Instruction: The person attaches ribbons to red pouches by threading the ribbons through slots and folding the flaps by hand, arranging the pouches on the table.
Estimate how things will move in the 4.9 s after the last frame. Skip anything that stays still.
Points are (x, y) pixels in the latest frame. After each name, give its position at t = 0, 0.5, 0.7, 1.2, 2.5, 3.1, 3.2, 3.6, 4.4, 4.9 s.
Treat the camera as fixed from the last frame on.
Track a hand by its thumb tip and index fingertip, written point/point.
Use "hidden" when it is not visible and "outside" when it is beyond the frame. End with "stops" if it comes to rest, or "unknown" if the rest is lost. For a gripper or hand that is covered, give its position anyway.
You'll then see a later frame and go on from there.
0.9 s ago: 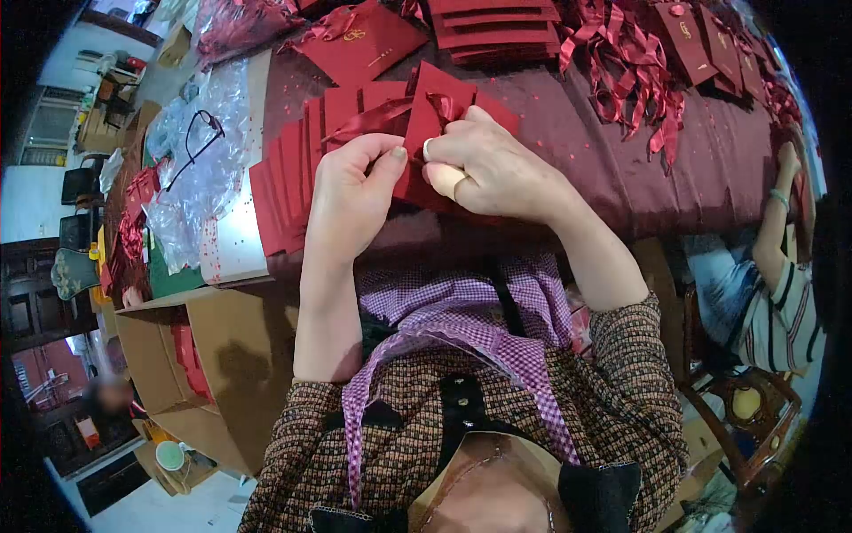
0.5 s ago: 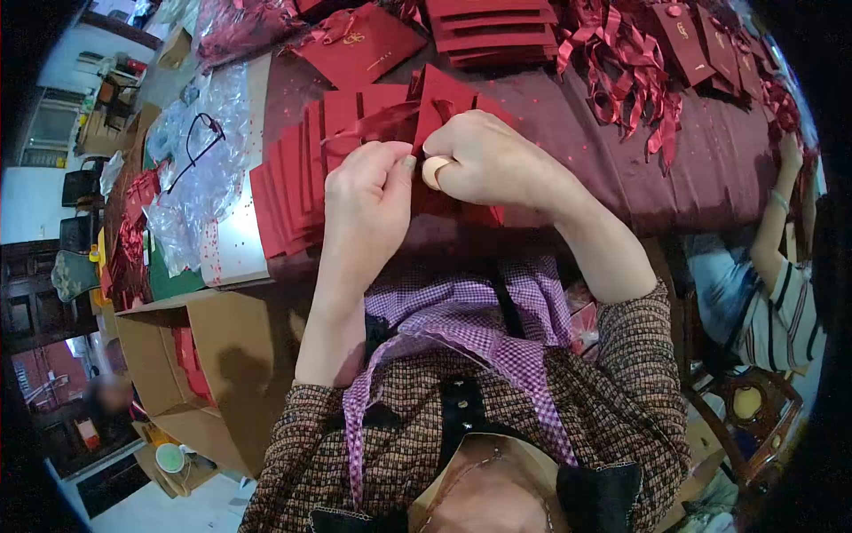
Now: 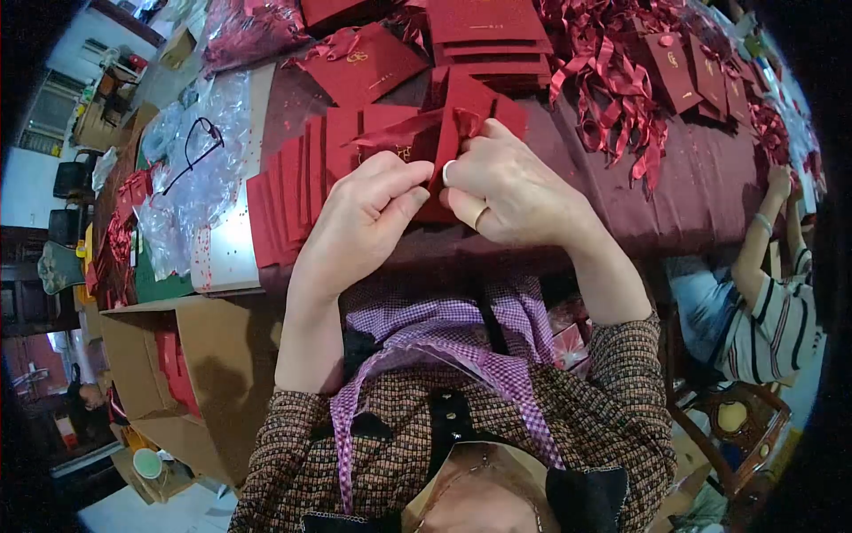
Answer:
red paper pouch with gold logo: (466, 133) (466, 151) (475, 226) (486, 270) (461, 281) (434, 187) (441, 169) (468, 181) (473, 186) (468, 203)
red satin ribbon: hidden hidden hidden hidden hidden hidden hidden (573, 103) (553, 141) (539, 140)
left hand: (417, 193)/(426, 171) (412, 206)/(416, 194) (417, 225)/(433, 209) (410, 243)/(426, 241) (433, 232)/(432, 179) (368, 136)/(369, 124) (382, 126)/(384, 108) (370, 143)/(381, 127) (435, 165)/(409, 165) (438, 165)/(435, 147)
right hand: (459, 193)/(479, 197) (463, 219)/(480, 209) (458, 211)/(450, 164) (454, 254)/(481, 230) (452, 175)/(425, 170) (598, 130)/(594, 115) (597, 147)/(598, 134) (594, 122)/(587, 105) (548, 226)/(538, 213) (510, 187)/(512, 173)

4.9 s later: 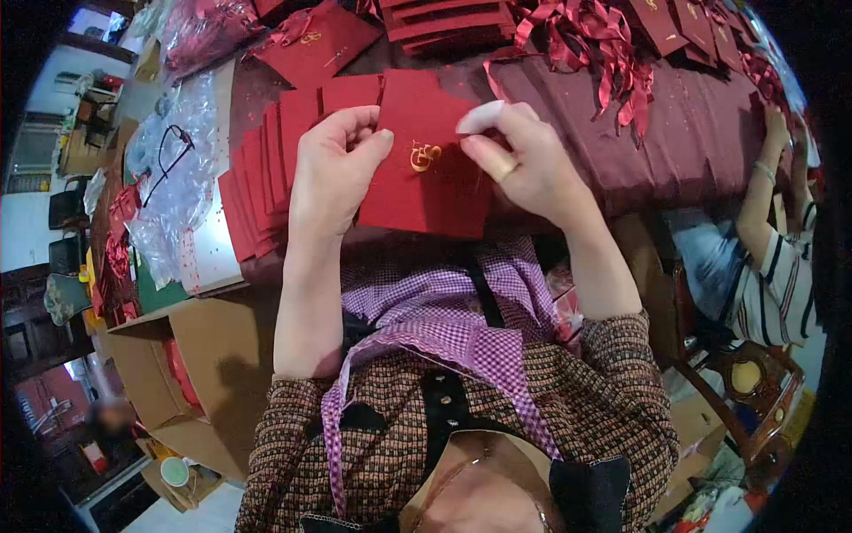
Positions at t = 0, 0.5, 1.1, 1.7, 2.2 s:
red paper pouch with gold logo: (426, 167) (417, 178) (418, 185) stops
left hand: (389, 131)/(386, 113) (386, 144)/(386, 116) (386, 145)/(387, 117) (377, 149)/(378, 126) (385, 159)/(384, 130)
right hand: (470, 144)/(470, 128) (423, 135)/(434, 125) (418, 136)/(435, 130) (427, 144)/(436, 139) (420, 148)/(428, 143)

